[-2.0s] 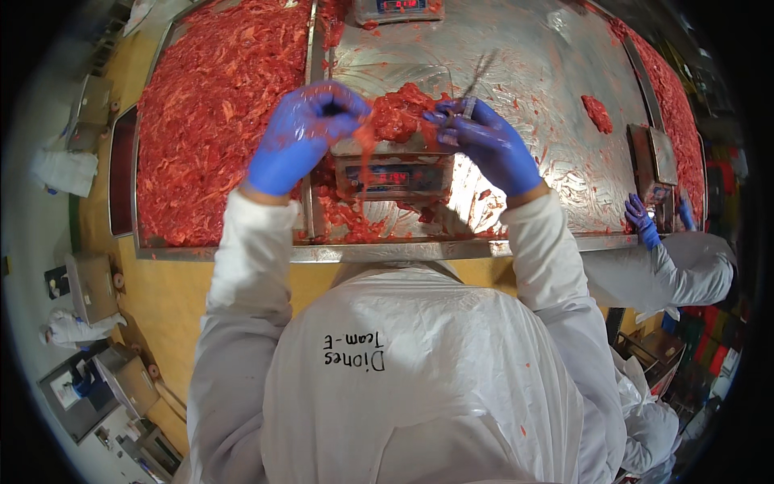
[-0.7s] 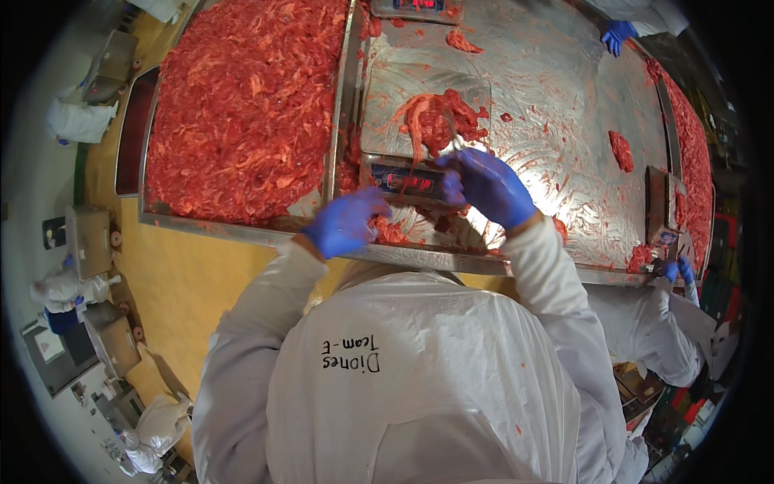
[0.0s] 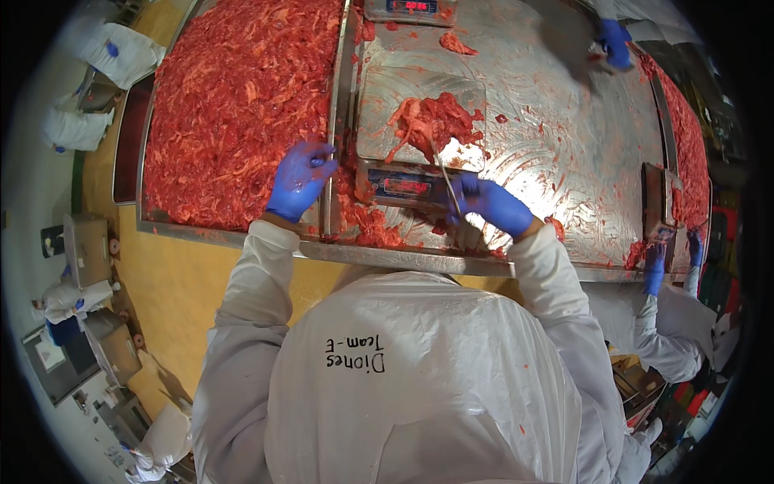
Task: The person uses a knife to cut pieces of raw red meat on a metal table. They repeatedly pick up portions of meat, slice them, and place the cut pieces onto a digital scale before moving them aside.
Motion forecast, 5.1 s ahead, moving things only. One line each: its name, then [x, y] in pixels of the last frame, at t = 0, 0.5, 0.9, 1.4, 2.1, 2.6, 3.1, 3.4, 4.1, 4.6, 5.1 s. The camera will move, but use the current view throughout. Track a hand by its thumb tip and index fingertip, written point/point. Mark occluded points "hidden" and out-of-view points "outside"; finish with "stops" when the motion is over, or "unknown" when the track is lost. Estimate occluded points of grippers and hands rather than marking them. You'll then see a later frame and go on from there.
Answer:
metal scissors: [445, 179] [451, 160] [437, 162] [419, 120] [555, 126] [598, 134] [545, 149] [542, 170] [497, 219] [490, 216] [424, 174]
portion of raw red meat: [434, 122] [434, 122] [434, 123] [436, 117] [498, 135] [568, 83] [568, 83] hidden hidden hidden hidden
portion of raw red meat: hidden hidden hidden hidden hidden hidden [318, 120] [402, 96] [410, 126] [411, 127] [421, 129]
left hand: [334, 162]/[331, 149] [378, 147]/[378, 142] [378, 151]/[383, 146] [367, 155]/[368, 153] [507, 175]/[495, 124] [303, 138]/[300, 119] [320, 117]/[319, 113] [396, 95]/[401, 83] [327, 170]/[334, 139] [378, 120]/[388, 115] [376, 145]/[375, 135]
right hand: [451, 202]/[448, 201] [459, 193]/[443, 189] [449, 185]/[434, 191] [426, 138]/[413, 144] [533, 134]/[511, 126] [581, 114]/[579, 121] [538, 146]/[528, 142] [531, 168]/[525, 162] [471, 224]/[501, 207] [463, 226]/[491, 209] [429, 204]/[431, 193]

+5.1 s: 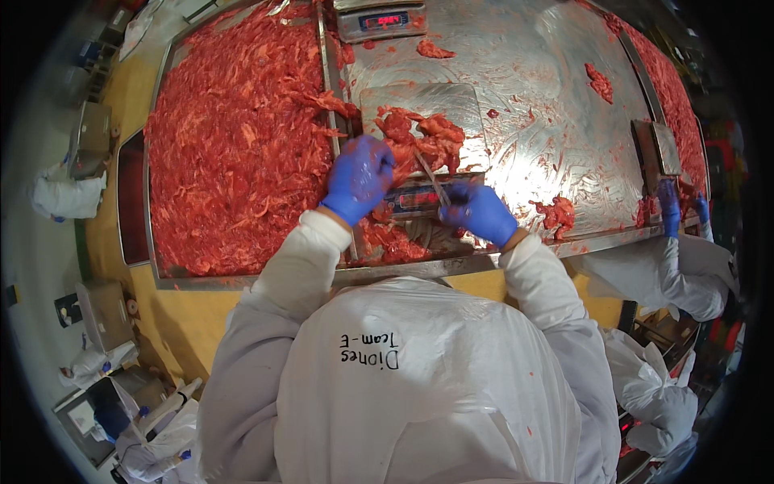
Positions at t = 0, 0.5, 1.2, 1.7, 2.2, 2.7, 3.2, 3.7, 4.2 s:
metal scissors: [434, 183] [415, 177] [397, 157] [437, 160] [441, 232] [458, 205] [538, 147] [581, 113] [516, 153]
portion of raw red meat: [420, 139] [427, 137] [417, 134] [419, 134] [421, 130] [421, 130] [508, 168] [524, 57] [524, 57]
left hand: [384, 165]/[381, 156] [383, 173]/[386, 171] [378, 173]/[379, 170] [321, 208]/[320, 202] [278, 163]/[279, 157] [392, 173]/[381, 134] [505, 205]/[500, 148] [319, 208]/[318, 181] [324, 172]/[329, 151]
right hand: [445, 210]/[445, 199] [427, 193]/[416, 197] [404, 171]/[402, 179] [436, 185]/[430, 185] [457, 247]/[444, 240] [462, 200]/[458, 191] [532, 152]/[508, 147] [552, 100]/[564, 110] [503, 162]/[524, 146]

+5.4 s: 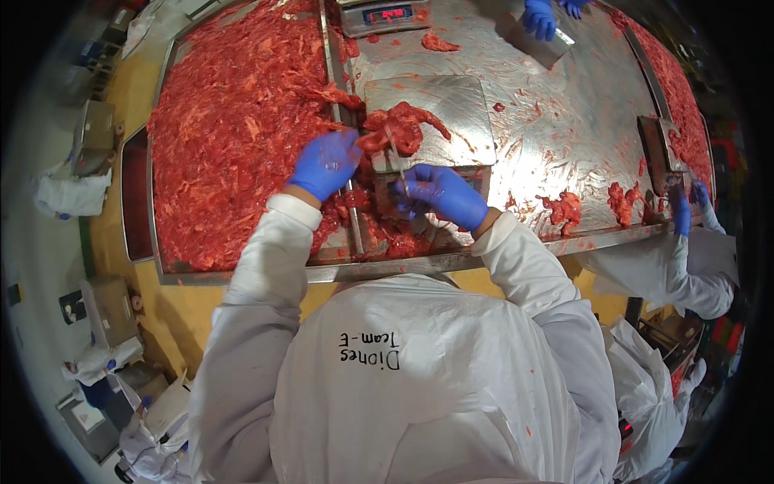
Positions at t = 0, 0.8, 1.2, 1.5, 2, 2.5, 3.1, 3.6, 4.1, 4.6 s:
metal scissors: [399, 167] [452, 220] [447, 169] [461, 204] [455, 224] [528, 138] [506, 159] [410, 143] [521, 164] [524, 182]
portion of raw red meat: [400, 128] [425, 127] [438, 123] [462, 132] [435, 125] [435, 125] [435, 125] [449, 115] [545, 51] hidden
left hand: [360, 150]/[357, 136] [350, 201]/[357, 193] [392, 151]/[399, 142] [462, 141]/[470, 118] [341, 225]/[342, 218] [339, 184]/[341, 167] [391, 150]/[373, 101] [343, 169]/[342, 137] [305, 222]/[302, 213] [393, 126]/[394, 91]
right hand: [405, 189]/[401, 191] [464, 229]/[459, 226] [450, 193]/[444, 193] [467, 236]/[464, 224] [458, 244]/[460, 218] [509, 186]/[491, 163] [489, 162]/[508, 140] [409, 167]/[406, 122] [507, 176]/[521, 160] [515, 195]/[520, 182]

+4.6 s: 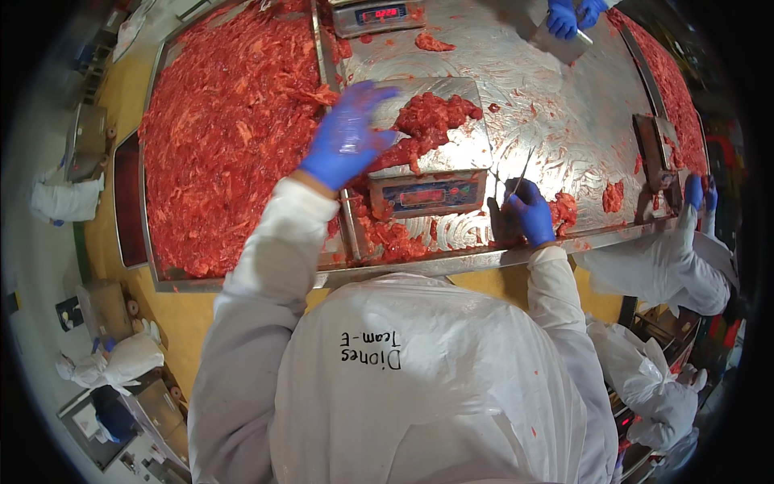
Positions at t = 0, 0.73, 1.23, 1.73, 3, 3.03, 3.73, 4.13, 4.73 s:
metal scissors: [518, 183] [419, 189] [406, 163] [479, 188] [381, 243] [381, 248] [383, 193] [532, 108] [509, 173]
portion of raw red meat: [429, 121] [430, 124] [429, 122] [431, 122] [431, 122] [431, 122] [431, 122] [531, 73] [537, 70]
left hand: [387, 132]/[386, 96] [374, 176]/[379, 175] [360, 186]/[366, 183] [307, 171]/[305, 154] [320, 187]/[319, 173] [316, 189]/[315, 174] [369, 152]/[355, 105] [313, 205]/[316, 188] [322, 181]/[322, 171]
right hand: [509, 196]/[514, 183] [429, 210]/[415, 211] [408, 177]/[397, 181] [499, 190]/[475, 187] [397, 253]/[388, 251] [398, 265]/[390, 263] [388, 208]/[382, 178] [519, 104]/[530, 94] [504, 185]/[510, 169]

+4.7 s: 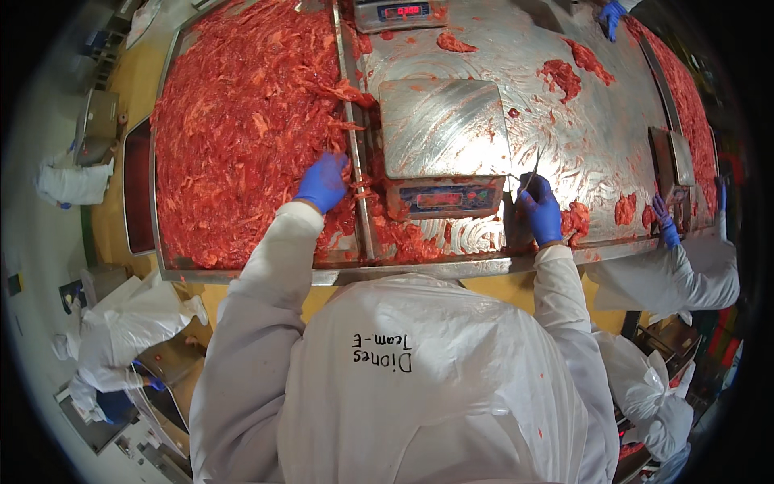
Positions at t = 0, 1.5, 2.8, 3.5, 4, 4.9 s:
metal scissors: [528, 180] [534, 189] [442, 181] [418, 158] [479, 223] [446, 187]
portion of raw red meat: hidden [442, 126] [455, 128] [452, 129] [451, 128] [465, 131]
left hand: [341, 173]/[342, 163] [352, 158]/[352, 140] [397, 169]/[394, 160] [386, 182]/[386, 177] [288, 183]/[273, 160] [410, 158]/[406, 156]
right hand: [523, 191]/[530, 176] [530, 202]/[531, 188] [435, 214]/[430, 200] [424, 180]/[412, 185] [487, 239]/[486, 232] [455, 215]/[443, 213]

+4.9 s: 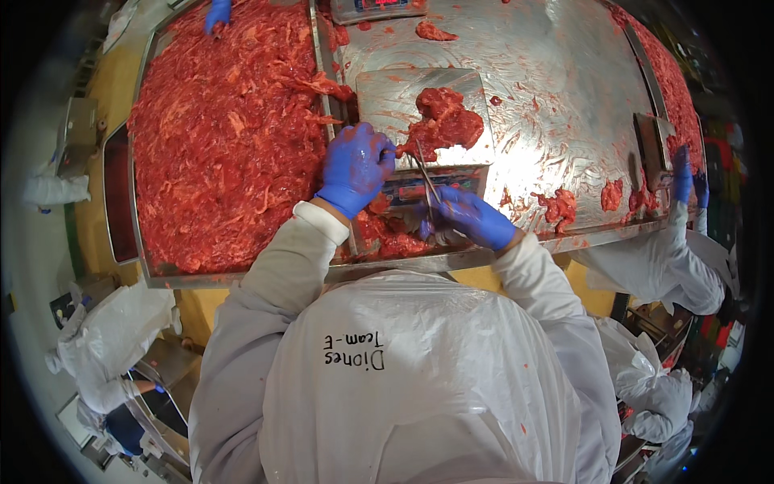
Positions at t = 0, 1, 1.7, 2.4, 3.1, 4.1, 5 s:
metal scissors: [427, 180] [523, 82] [516, 160] [519, 165] [457, 182] [445, 214] [530, 170]
portion of raw red meat: [444, 122] [525, 60] [532, 58] stops
portion of raw red meat: hidden hidden [424, 115] [429, 119] [428, 118] [426, 117] [448, 128]
left hand: [388, 152]/[384, 150] [288, 195]/[291, 184] [373, 126]/[369, 99] [386, 129]/[393, 107] [382, 166]/[381, 159] [295, 172]/[273, 144] [454, 159]/[447, 101]
right hand: [438, 209]/[425, 207] [510, 97]/[522, 80] [505, 175]/[517, 158] [511, 178]/[517, 165] [473, 211]/[447, 206] [460, 235]/[451, 228] [426, 148]/[449, 102]

